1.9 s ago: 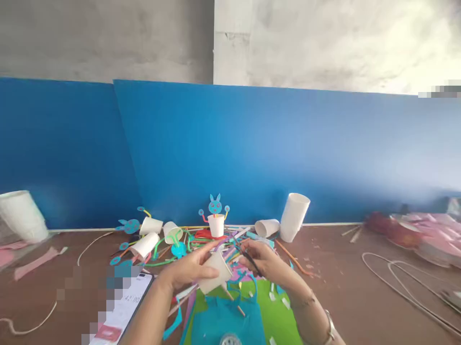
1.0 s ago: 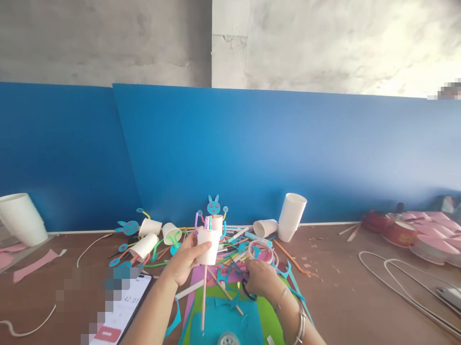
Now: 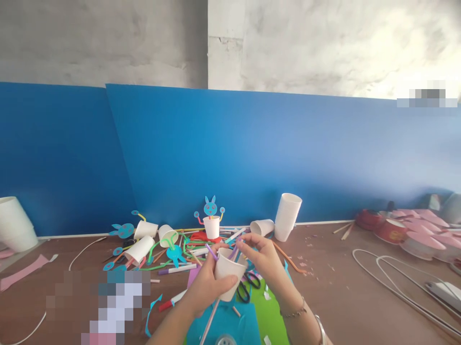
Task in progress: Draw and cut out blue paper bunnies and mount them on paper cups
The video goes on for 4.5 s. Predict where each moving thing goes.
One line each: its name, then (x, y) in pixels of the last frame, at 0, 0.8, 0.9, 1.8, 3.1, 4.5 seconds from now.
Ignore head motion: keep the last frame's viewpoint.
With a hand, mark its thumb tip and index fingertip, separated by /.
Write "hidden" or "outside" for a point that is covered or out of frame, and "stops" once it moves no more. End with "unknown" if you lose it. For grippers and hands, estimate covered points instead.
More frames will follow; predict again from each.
white paper cup with straws: (229, 277) (214, 250) (213, 250) (201, 236) (219, 253) (220, 255)
black-handled scissors: (246, 285) (246, 285) (246, 285) (242, 277) (239, 279) (239, 283)
long pale pink straw piece: (210, 322) (229, 301) (227, 304) (217, 280) (219, 308) (216, 313)
left hand: (238, 277)/(228, 244) (219, 246)/(211, 229) (217, 244)/(209, 230) (204, 234)/(205, 230) (223, 255)/(221, 243) (223, 256)/(221, 245)
right hand: (237, 241)/(236, 243) (225, 263)/(222, 243) unknown

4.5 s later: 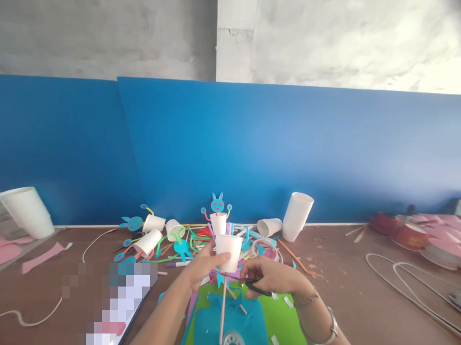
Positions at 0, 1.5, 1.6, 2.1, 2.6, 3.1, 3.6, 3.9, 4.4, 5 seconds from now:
white paper cup with straws: (228, 253) (222, 274) (222, 274) (227, 282) (227, 286) stops
long pale pink straw piece: (223, 310) (190, 327) stops
thin white double-sided tape ring: (264, 249) hidden (261, 249) (257, 243) (244, 243) (245, 242) (245, 241) (244, 240) (271, 255) (271, 255)
left hand: (231, 254)/(228, 242) (210, 260)/(204, 256) (208, 256)/(204, 246) (220, 266)/(218, 262) (228, 239)/(233, 229) (234, 246)/(235, 243) (236, 247)/(238, 248) (234, 247)/(237, 252) (230, 250)/(234, 256) (223, 236)/(221, 240)

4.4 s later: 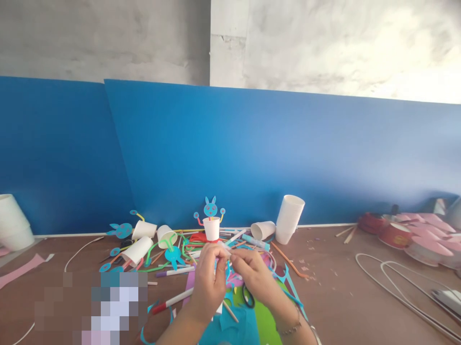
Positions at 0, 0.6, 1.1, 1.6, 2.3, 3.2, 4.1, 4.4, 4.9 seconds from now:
white paper cup with straws: (219, 307) (219, 307) (219, 307) (211, 295) (212, 300) (217, 299) (186, 292) stops
left hand: (222, 256)/(226, 262) (215, 242)/(213, 246) (211, 247)/(215, 238) (210, 260)/(213, 272) (213, 265)/(215, 274) (222, 261)/(222, 266) (203, 261)/(208, 253) outside outside
right hand: (229, 253)/(239, 272) (249, 254)/(244, 256) (229, 252)/(228, 257) (224, 262)/(224, 268) (223, 267)/(225, 271) (224, 266)/(232, 253) (230, 275)/(223, 273) (247, 275)/(242, 277) (242, 307)/(238, 312)

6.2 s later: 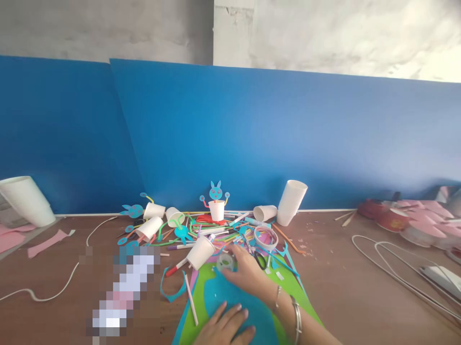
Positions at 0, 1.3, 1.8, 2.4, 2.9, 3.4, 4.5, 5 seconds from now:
white paper cup with straws: (200, 252) (200, 252) (200, 252) (200, 252) (200, 252) (202, 260) (219, 235) (223, 234)
small clear tape roll: (225, 262) (232, 305) stops
white marker with red cap: (177, 266) (177, 266) (177, 266) (177, 266) hidden hidden (224, 245) (226, 256)
left hand: (241, 338)/(253, 328) (224, 326)/(231, 280) (227, 333)/(232, 297) (230, 312)/(232, 292) (186, 248)/(188, 247) (191, 252)/(191, 254) (218, 245)/(222, 252) (186, 245)/(193, 245)
right hand: (226, 268)/(224, 252) (267, 244)/(260, 242) (268, 236)/(259, 233) (195, 251)/(188, 249) (228, 239)/(221, 238) (214, 253)/(214, 253) (228, 230)/(222, 235) (236, 249)/(234, 251)

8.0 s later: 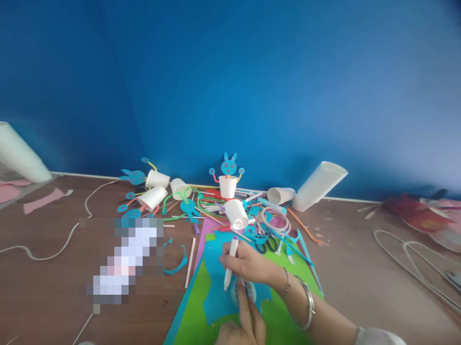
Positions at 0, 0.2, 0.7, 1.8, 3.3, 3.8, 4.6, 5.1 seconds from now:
white marker with purple ends: (230, 263) (234, 261) (225, 276) (219, 264) (263, 263) (285, 295) (305, 311) (263, 286)
blue paper sheet: (230, 278) (230, 278) (230, 278) (230, 278) (230, 278) (230, 278) (230, 278) (235, 270)
green paper sheet: (274, 314) (274, 314) (274, 314) (274, 314) (274, 314) (274, 314) (274, 314) outside
left hand: (248, 313)/(247, 302) (248, 316)/(246, 300) (249, 320)/(248, 299) (247, 318)/(247, 303) (237, 319)/(244, 300) (235, 317)/(244, 299) (229, 312)/(242, 295) (232, 301)/(243, 286)
right hand: (221, 260)/(233, 266) (225, 257)/(234, 265) (218, 280)/(233, 282) (215, 271)/(228, 272) (249, 254)/(256, 266) (266, 278)/(270, 296) (274, 292)/(264, 286) (249, 306)/(243, 274)

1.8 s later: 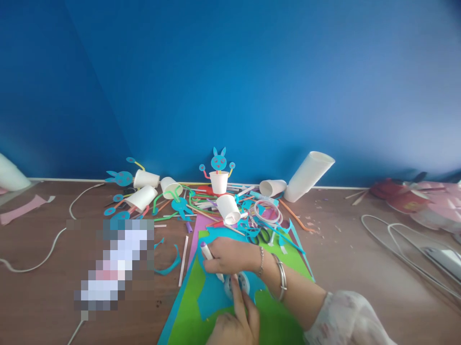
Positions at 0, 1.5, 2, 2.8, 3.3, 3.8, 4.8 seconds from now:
white marker with purple ends: (211, 261) (251, 255) (270, 283) (284, 291) (249, 273) (251, 273) outside
blue paper sheet: (223, 275) (223, 275) (223, 275) (223, 275) (225, 262) (227, 264) (227, 267)
green paper sheet: (268, 311) (268, 311) (268, 311) (268, 311) (266, 341) (261, 335) (274, 307)
left hand: (243, 309)/(242, 295) (234, 311)/(239, 292) (230, 310)/(240, 291) (225, 306)/(238, 288) (227, 295)/(238, 280) (235, 294)/(237, 278) (233, 298)/(234, 282)
right hand: (209, 267)/(222, 267) (243, 248)/(250, 259) (259, 270)/(264, 287) (267, 283)/(258, 278) (244, 298)/(237, 267) (236, 293)/(238, 262) (234, 330)/(229, 339)

